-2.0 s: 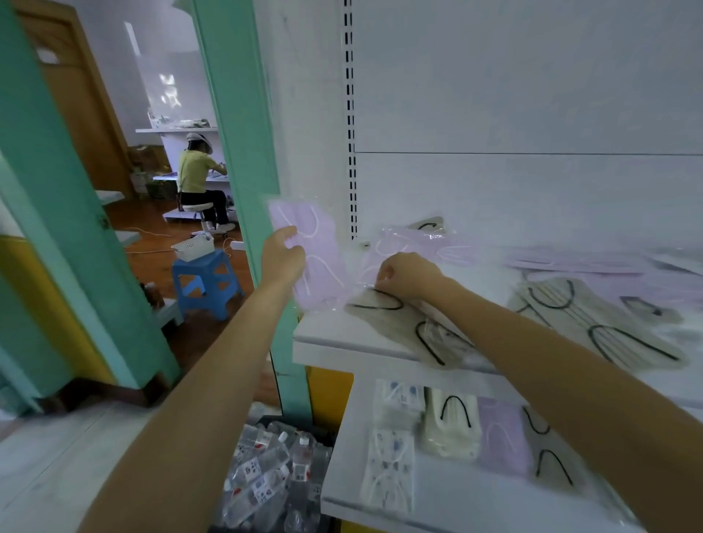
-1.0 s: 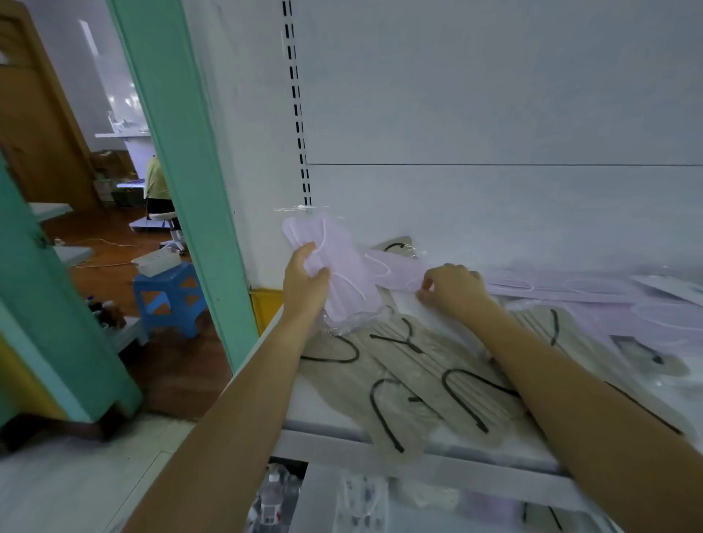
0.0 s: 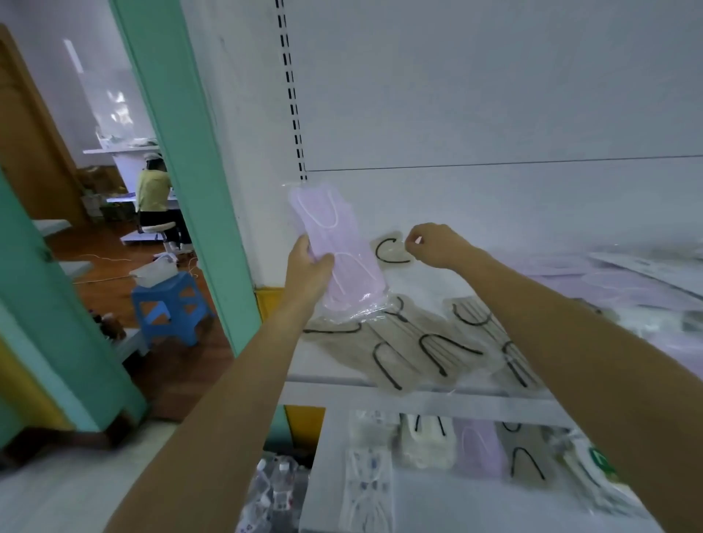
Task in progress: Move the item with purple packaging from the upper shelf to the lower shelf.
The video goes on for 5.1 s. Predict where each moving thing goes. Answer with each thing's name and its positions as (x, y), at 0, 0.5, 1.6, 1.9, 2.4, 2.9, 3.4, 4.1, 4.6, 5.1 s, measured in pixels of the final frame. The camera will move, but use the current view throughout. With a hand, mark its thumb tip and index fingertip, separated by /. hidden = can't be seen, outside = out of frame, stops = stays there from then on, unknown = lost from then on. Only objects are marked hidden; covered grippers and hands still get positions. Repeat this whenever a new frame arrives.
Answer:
stack of purple masks: (338, 251) (423, 252) (480, 257) (459, 259) (472, 263) (517, 267) (502, 271) (503, 278) (482, 269) (520, 265)
left hand: (328, 255)/(327, 236) (410, 255)/(396, 214) (469, 261)/(456, 226) (438, 262)/(436, 224) (462, 251)/(462, 230) (510, 258)/(483, 207) (495, 244)/(478, 238) (491, 268)/(481, 233) (472, 249)/(462, 235) (512, 266)/(476, 241)
right hand: (408, 240)/(409, 243) (475, 307)/(464, 312) (535, 288)/(516, 274) (549, 329)/(539, 317) (575, 263)/(559, 263) (604, 298)/(612, 289) (587, 256)/(607, 289) (598, 274)/(579, 256) (612, 239)/(610, 263) (543, 326)/(509, 312)

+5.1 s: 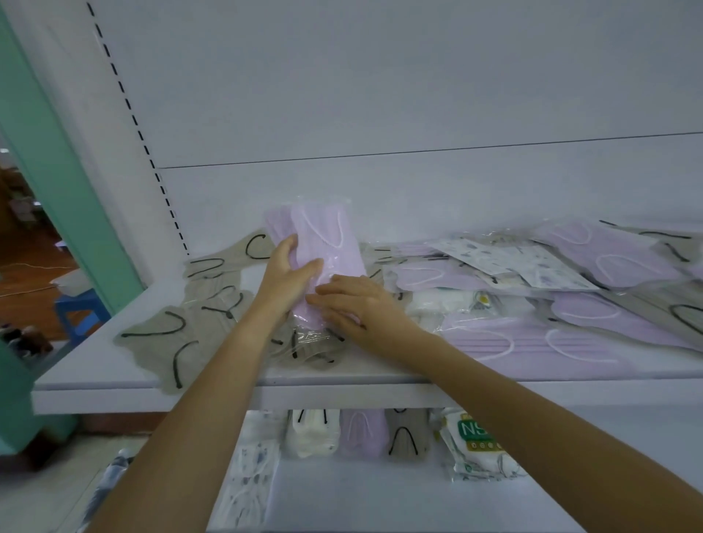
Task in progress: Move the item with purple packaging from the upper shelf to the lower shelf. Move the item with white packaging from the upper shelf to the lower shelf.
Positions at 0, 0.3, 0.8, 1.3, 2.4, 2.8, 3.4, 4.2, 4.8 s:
stack of purple masks: (324, 255) (321, 266) (325, 258) (319, 256) (412, 480) outside outside (365, 404) (360, 420)
left hand: (322, 256)/(300, 233) (306, 260)/(278, 217) (317, 252)/(311, 222) (298, 252)/(287, 219) (400, 474)/(375, 417) outside/(388, 505) outside (357, 429)/(352, 412) (335, 467)/(329, 431)
right hand: (321, 313)/(309, 301) (402, 289)/(417, 258) (402, 209)/(403, 244) (365, 232)/(360, 216) (615, 475)/(577, 454) outside outside (373, 417)/(376, 407) (381, 470)/(388, 427)

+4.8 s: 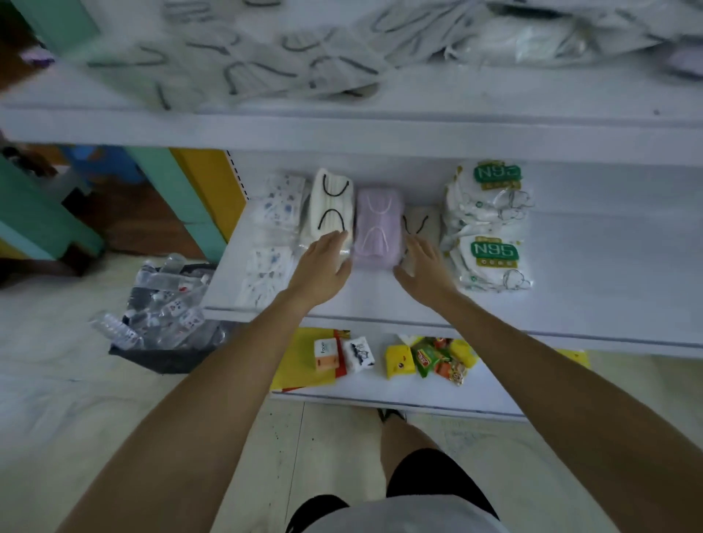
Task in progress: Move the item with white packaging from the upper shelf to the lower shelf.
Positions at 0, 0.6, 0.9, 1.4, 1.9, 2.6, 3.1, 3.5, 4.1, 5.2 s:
stack of gray masks: (148, 75) (148, 75) (148, 75) (148, 75) (99, 13) (31, 30) (78, 67) (66, 73) (16, 48) (120, 48)
left hand: (348, 257)/(343, 228) (484, 55)/outside (331, 29)/(301, 9) (103, 73)/(118, 58) (105, 35)/outside outside (19, 67)/outside (7, 84)/outside outside outside/(121, 17)
right hand: (394, 265)/(405, 231) (652, 156)/(651, 88) (580, 148)/(564, 87) (211, 127)/(201, 48) (62, 86)/(68, 51) (32, 23)/(61, 24) (221, 92)/(250, 73) (218, 119)/(219, 72) outside (114, 31)/(120, 44)

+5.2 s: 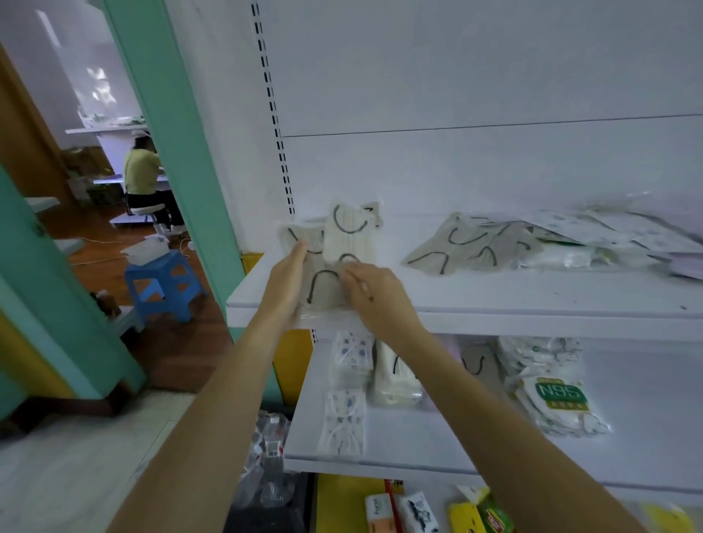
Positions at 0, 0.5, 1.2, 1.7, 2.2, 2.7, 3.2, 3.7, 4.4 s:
stack of gray masks: (316, 269) (272, 241) (286, 248) (293, 254) (287, 252) (289, 252) (313, 253) (360, 246) (391, 246)
left hand: (308, 243)/(323, 254) (265, 255)/(253, 223) (277, 238)/(282, 237) (280, 260)/(263, 237) (266, 258)/(267, 235) (268, 257)/(270, 236) (296, 241)/(304, 240) (345, 255)/(344, 231) (377, 257)/(367, 221)
right hand: (343, 273)/(334, 275) (324, 266)/(331, 244) (352, 213)/(348, 222) (341, 237)/(348, 223) (347, 250)/(363, 241) (350, 254)/(360, 270) (376, 248)/(372, 251) (434, 267)/(441, 276) (469, 265)/(480, 255)

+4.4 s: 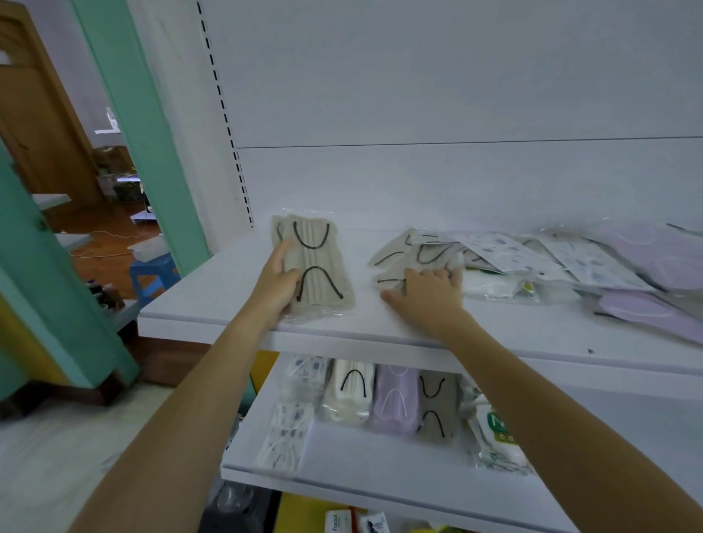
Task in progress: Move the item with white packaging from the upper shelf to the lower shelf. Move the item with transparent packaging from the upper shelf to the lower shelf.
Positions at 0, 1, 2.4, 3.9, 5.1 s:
stack of gray masks: (314, 264) (311, 262) (314, 261) (450, 462) (449, 394)
left hand: (295, 274)/(292, 237) (286, 275)/(292, 247) (305, 250)/(315, 255) (444, 503)/(430, 457) (434, 406)/(432, 383)
right hand: (388, 287)/(409, 277) (359, 288)/(379, 283) (351, 257)/(353, 275) outside/(468, 485) (469, 440)/(464, 405)

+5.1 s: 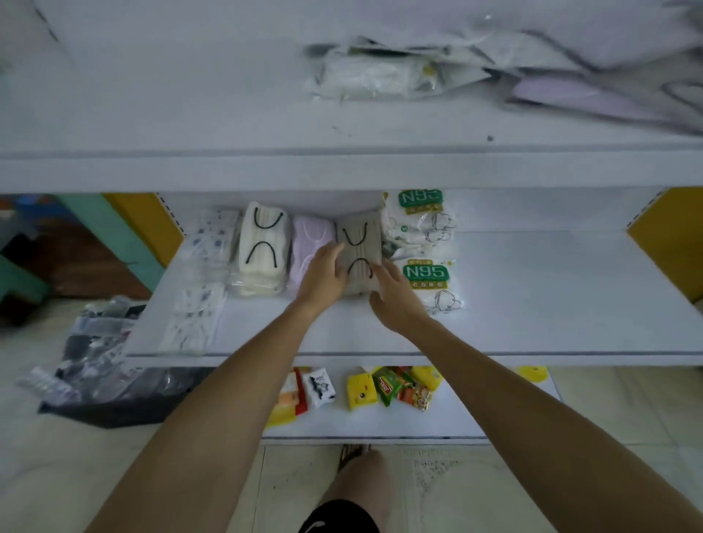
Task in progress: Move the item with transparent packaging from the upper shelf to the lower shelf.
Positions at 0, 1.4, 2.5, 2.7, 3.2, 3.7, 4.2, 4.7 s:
stack of gray masks: (358, 252) (355, 278) stops
white patterned masks: (461, 46) (352, 35) outside outside outside outside outside outside
single gray mask: hidden outside (365, 0) (267, 41) (129, 50) stops
white mask with black loops: hidden hidden hidden (397, 23) (272, 72) stops
pale lilac mask: hidden hidden outside outside (439, 2) (235, 38) (194, 70) (194, 70)
white N95 mask pack: (376, 75) (376, 75) (376, 75) (376, 75) (376, 75) (376, 75) (376, 75) (362, 84)
left hand: (339, 264)/(338, 242) outside outside outside outside outside outside outside
right hand: (375, 291)/(371, 258) (371, 52)/(361, 23) (386, 39)/(410, 53) (289, 61)/(305, 53) (409, 45)/(438, 63) (276, 65)/(260, 74) (243, 83)/(246, 8) (342, 54)/(354, 49)

